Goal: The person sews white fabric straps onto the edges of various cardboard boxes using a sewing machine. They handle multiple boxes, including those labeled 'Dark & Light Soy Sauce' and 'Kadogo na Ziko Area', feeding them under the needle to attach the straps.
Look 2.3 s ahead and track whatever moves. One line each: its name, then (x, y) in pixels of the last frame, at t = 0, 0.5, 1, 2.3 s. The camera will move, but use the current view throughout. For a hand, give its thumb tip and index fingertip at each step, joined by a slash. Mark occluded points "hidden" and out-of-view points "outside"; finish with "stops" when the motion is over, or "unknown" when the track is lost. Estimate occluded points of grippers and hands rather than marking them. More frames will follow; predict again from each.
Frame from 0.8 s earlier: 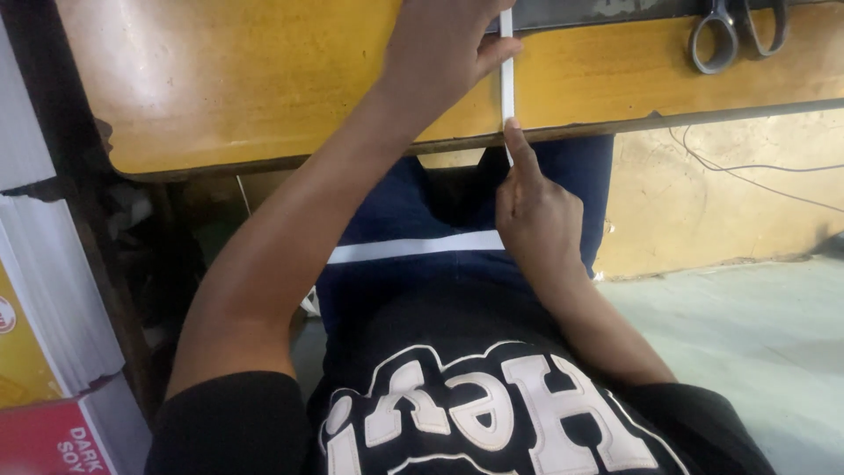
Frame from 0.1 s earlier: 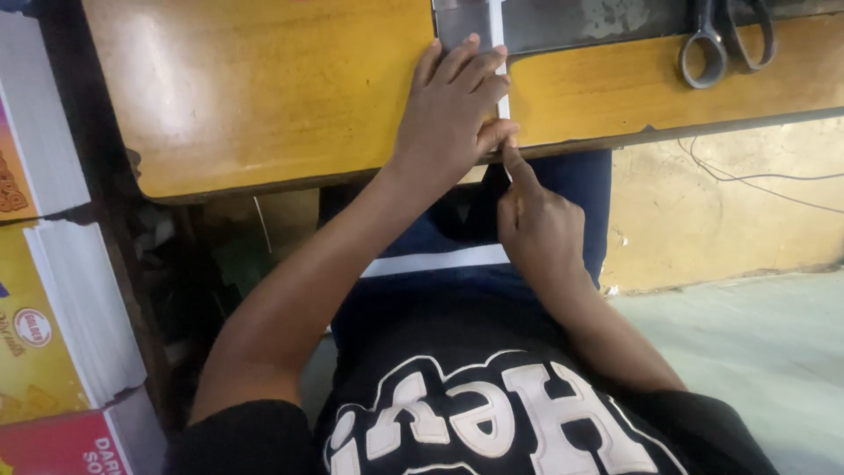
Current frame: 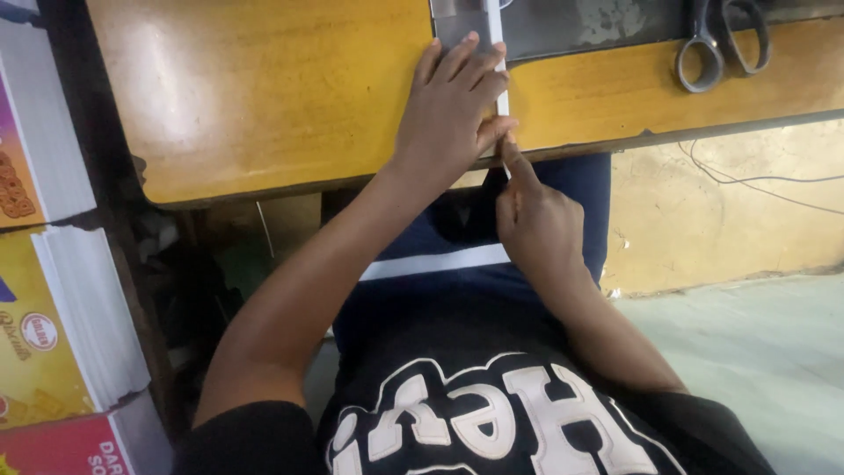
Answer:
white fabric strap: (502, 100) (504, 87) (503, 93) (501, 70)
left hand: (510, 117)/(505, 82) (513, 102)/(508, 60) (516, 130)/(506, 96) (491, 58)/(496, 44)
right hand: (515, 190)/(509, 140) (515, 184)/(514, 142) (517, 197)/(516, 151) (518, 139)/(510, 96)

